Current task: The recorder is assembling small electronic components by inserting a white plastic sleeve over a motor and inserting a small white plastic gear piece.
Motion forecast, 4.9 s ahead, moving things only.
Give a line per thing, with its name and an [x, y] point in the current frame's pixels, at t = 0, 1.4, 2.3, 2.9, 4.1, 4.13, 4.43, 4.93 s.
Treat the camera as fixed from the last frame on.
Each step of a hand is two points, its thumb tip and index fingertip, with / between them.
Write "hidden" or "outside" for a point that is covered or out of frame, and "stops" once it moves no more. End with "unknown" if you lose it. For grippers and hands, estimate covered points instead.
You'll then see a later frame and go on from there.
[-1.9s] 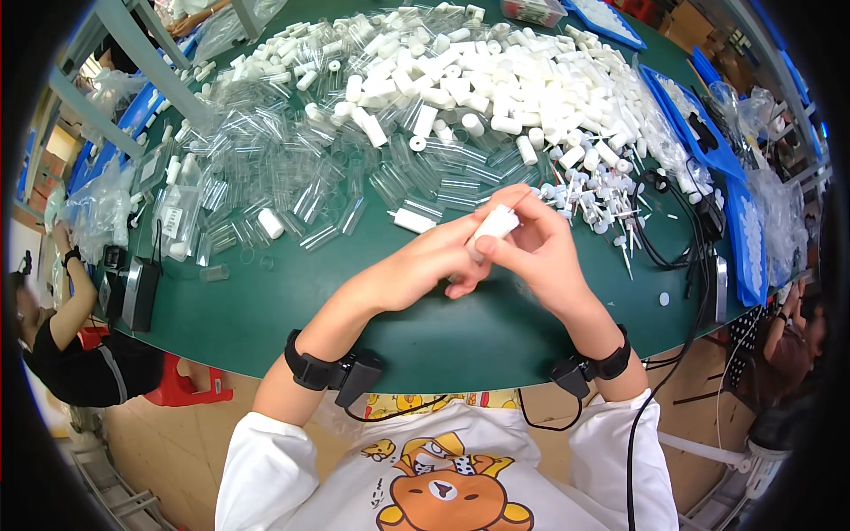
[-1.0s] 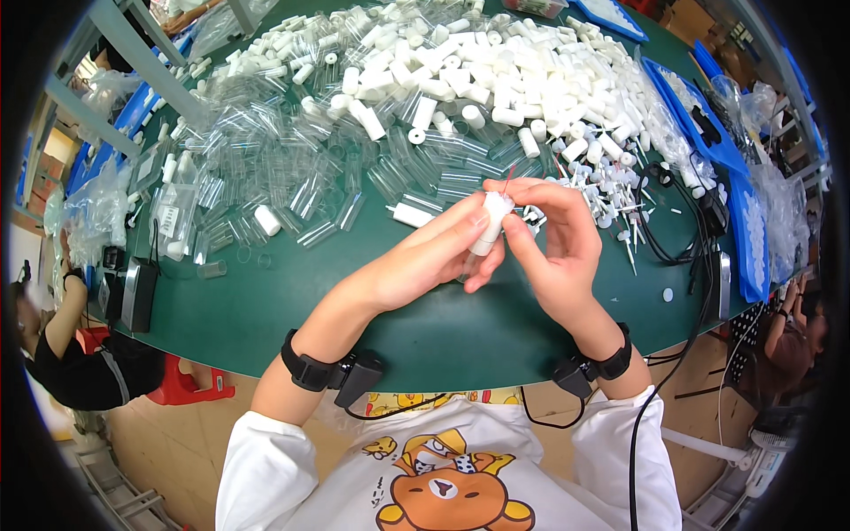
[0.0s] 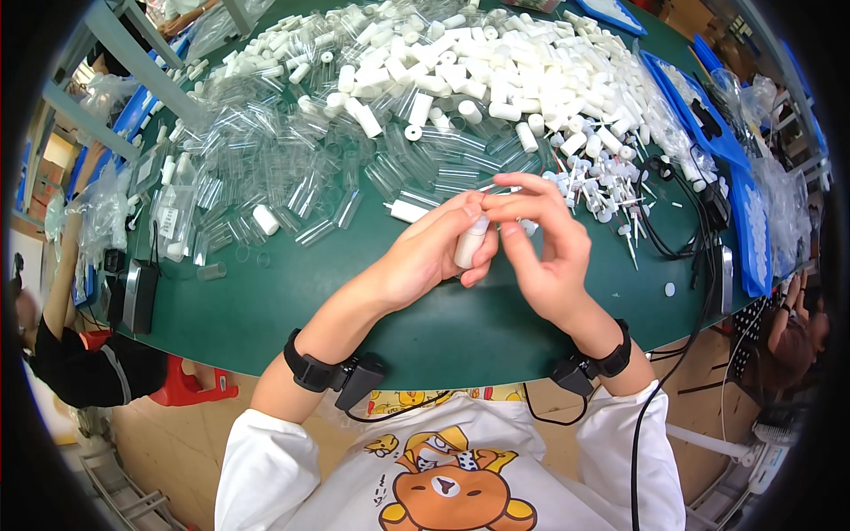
white sleeve assembly with clear tube and red wire: [470, 244] [482, 271] [478, 272] stops
white cylindrical sleeve: hidden hidden hidden [483, 201] [477, 206] [477, 206] [481, 208] [491, 222]
white gear piece with stem and red wire: hidden [549, 174] [531, 139] [535, 201] [507, 214] [506, 215] [490, 225] [495, 218]
left hand: [469, 195]/[500, 222] [480, 279]/[497, 255] [510, 276]/[516, 257] [461, 193]/[469, 205] [488, 212]/[485, 181] [488, 213]/[486, 183] [484, 217]/[489, 188] [487, 215]/[502, 198]
right hand: [511, 220]/[501, 208] [547, 181]/[549, 170] [538, 146]/[537, 134] [537, 197]/[514, 178] [517, 200]/[508, 182] [515, 205]/[509, 185] [498, 226]/[497, 206] [504, 216]/[506, 194]

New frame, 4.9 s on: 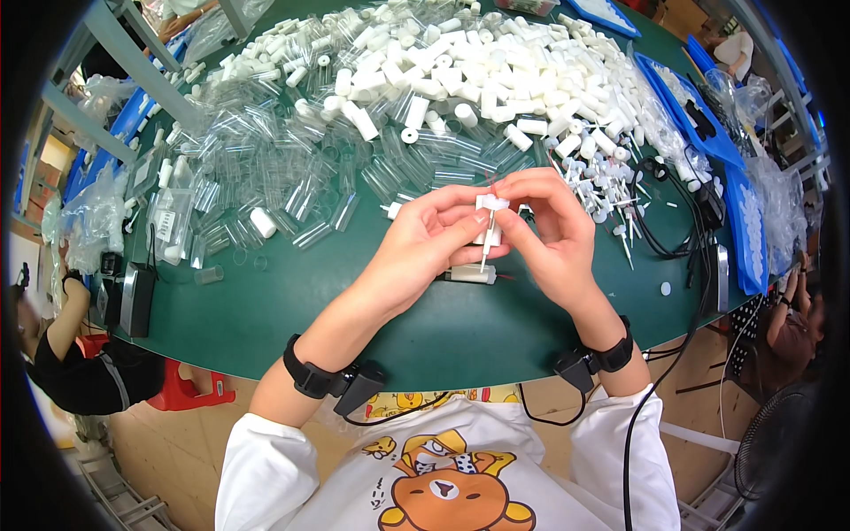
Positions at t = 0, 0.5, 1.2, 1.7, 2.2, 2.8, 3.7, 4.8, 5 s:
white cylindrical sleeve: [487, 223] [500, 230] [488, 231] [485, 226] [487, 216] [489, 214] [541, 176] [509, 209] [515, 213]
white gear piece with stem and red wire: [491, 219] [504, 221] [495, 224] [490, 215] [494, 206] [497, 205] [557, 163] [513, 189] [520, 193]
left hand: [484, 216]/[498, 199] [495, 224]/[508, 202] [488, 232]/[499, 210] [482, 228]/[470, 209] [494, 233]/[472, 211] [491, 227]/[482, 213] [451, 189]/[465, 203] [439, 190]/[453, 201] [441, 187]/[457, 203]
right hand: [500, 217]/[502, 195] [507, 219]/[518, 200] [500, 224]/[507, 204] [508, 217]/[510, 205] [506, 217]/[523, 204] [514, 206]/[496, 187] [552, 171]/[530, 162] [507, 199]/[486, 197] [516, 201]/[491, 197]

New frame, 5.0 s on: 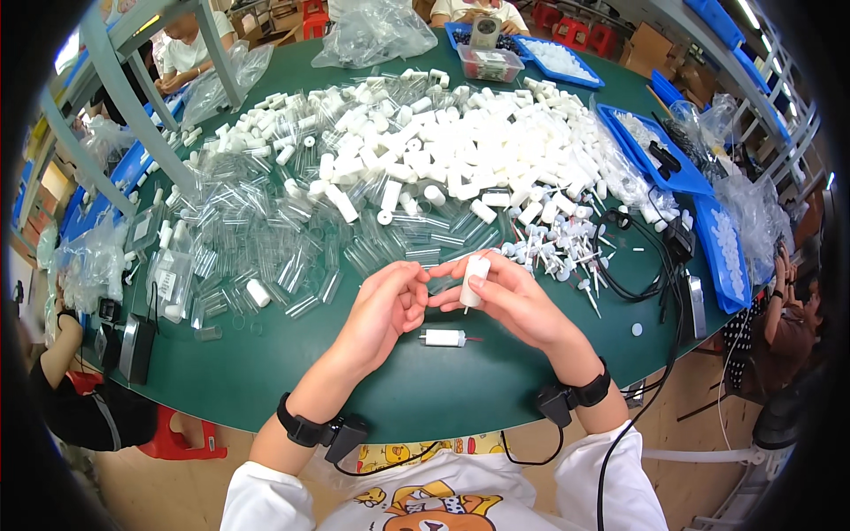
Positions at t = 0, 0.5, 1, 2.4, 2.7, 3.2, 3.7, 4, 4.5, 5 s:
white cylindrical sleeve: [474, 283] [471, 295] [491, 272] [502, 270] [498, 269] [491, 284] [480, 292] [481, 298] [476, 303] [468, 300]
white gear piece with stem and red wire: [478, 265] [475, 279] [502, 253] [513, 257] [512, 256] [506, 273] [494, 280] [494, 288] [486, 294] [479, 291]
left hand: [410, 265]/[425, 277] [420, 270]/[440, 282] [430, 280]/[454, 275] [467, 297]/[473, 303] [466, 296]/[471, 301] [472, 304]/[480, 308] [467, 315]/[475, 322] [464, 314]/[476, 328] [456, 308]/[481, 315] [449, 303]/[465, 326]
right hand: [474, 273]/[453, 271] [469, 301]/[446, 291] [495, 262]/[476, 258] [493, 270]/[492, 257] [489, 269]/[490, 255] [479, 294]/[481, 280] [469, 307]/[467, 288] [464, 313]/[464, 302] [455, 318]/[453, 305] [456, 319]/[444, 300]

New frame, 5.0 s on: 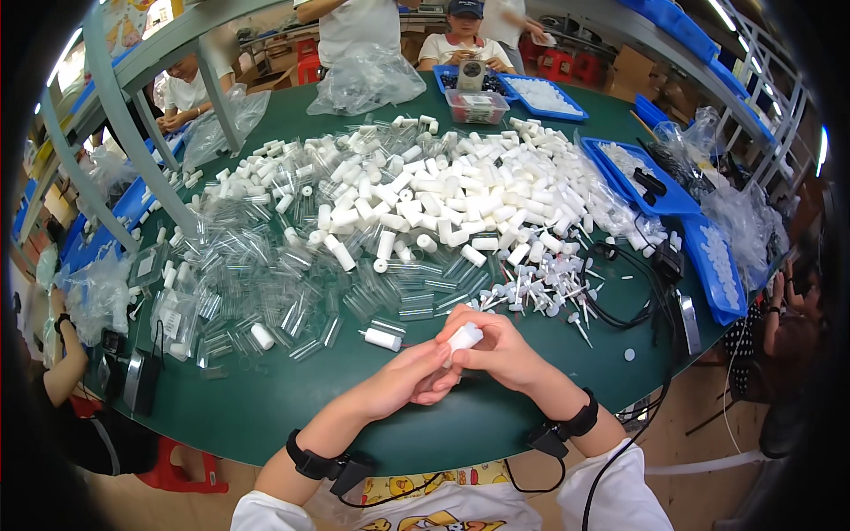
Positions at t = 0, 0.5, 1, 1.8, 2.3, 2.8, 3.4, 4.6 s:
white cylindrical sleeve: [462, 341] [463, 341] [465, 349] [447, 352] [437, 353] [449, 354] [452, 352] [436, 353]
white gear piece with stem and red wire: [471, 332] [472, 333] [474, 341] [454, 338] [442, 334] [454, 335] [457, 334] [441, 333]
left hand: [444, 344]/[460, 365] [449, 345]/[465, 365] [454, 355]/[464, 375] [438, 340]/[457, 360] [428, 333]/[455, 339] [442, 339]/[479, 337] [444, 337]/[480, 340] [432, 327]/[456, 334]
right hand: [452, 359]/[440, 342] [458, 364]/[454, 345] [461, 371]/[453, 353] [451, 354]/[433, 335] [452, 343]/[435, 322] [464, 346]/[440, 322] [456, 350]/[451, 326] [449, 341]/[446, 328]

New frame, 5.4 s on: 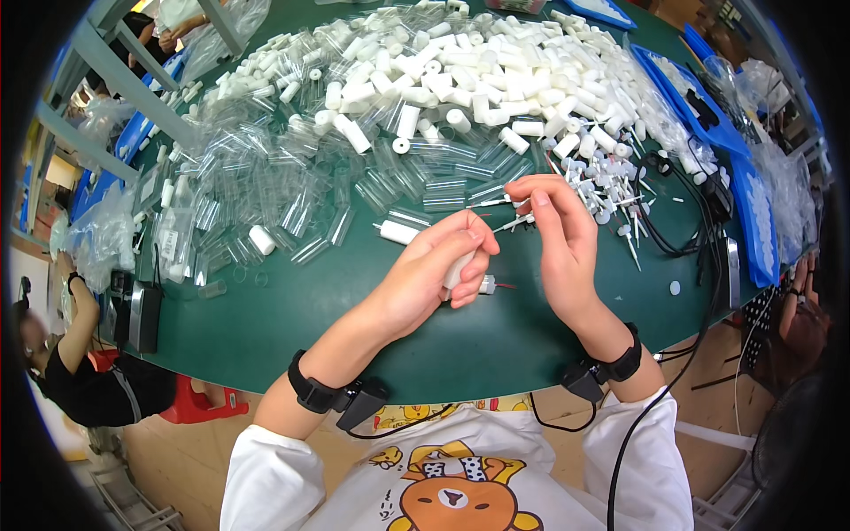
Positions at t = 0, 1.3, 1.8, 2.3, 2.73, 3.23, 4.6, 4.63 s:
white cylindrical sleeve: [458, 269] [484, 243] stops
clear plastic tube: [456, 273] hidden hidden hidden hidden hidden [486, 239] [486, 239]
left hand: [473, 231]/[485, 251] [493, 263]/[500, 253] [496, 264]/[502, 249] [494, 265]/[500, 253] [492, 265]/[498, 250] [492, 262]/[497, 251] [469, 235]/[472, 234] [470, 236]/[473, 235]
right hand: [537, 195]/[517, 195] [564, 208]/[562, 196] [594, 151]/[598, 139] [586, 158]/[589, 147] [590, 151]/[596, 143] [590, 147]/[596, 137] [596, 133]/[603, 128] [597, 133]/[604, 127]

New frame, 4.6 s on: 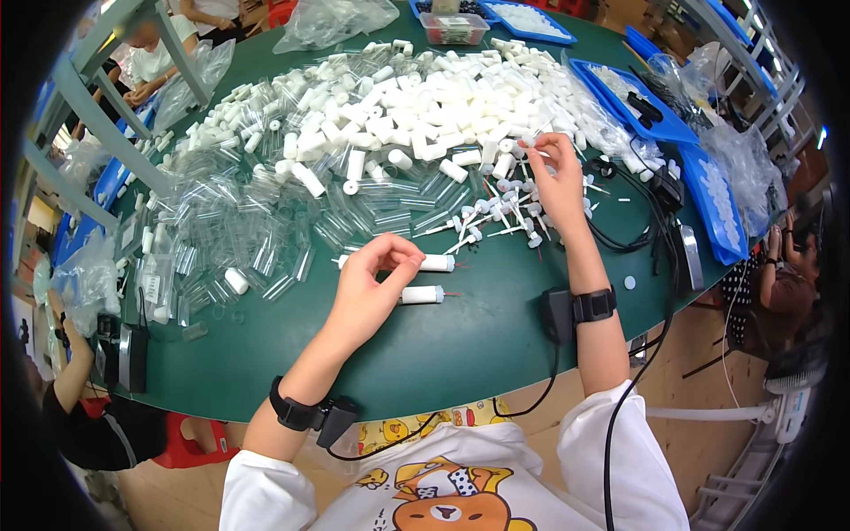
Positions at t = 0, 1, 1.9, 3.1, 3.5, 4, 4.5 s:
white cylindrical sleeve: hidden [427, 246] [428, 257] [424, 253] [425, 265] [427, 265] [419, 263]
white gear piece with stem and red wire: [523, 147] [443, 241] [445, 240] [464, 242] [465, 241] [448, 258] [441, 260]
left hand: [415, 261]/[418, 260] [423, 259]/[425, 240] [429, 266]/[431, 240] [420, 254]/[419, 230] [431, 280]/[412, 248] [419, 257]/[427, 236] [422, 260]/[423, 241]
right hand: [531, 151]/[537, 144] [457, 253]/[453, 238] [458, 229]/[447, 239] [468, 228]/[449, 225] [469, 226]/[448, 225] [449, 250]/[437, 241] [439, 260]/[429, 241]

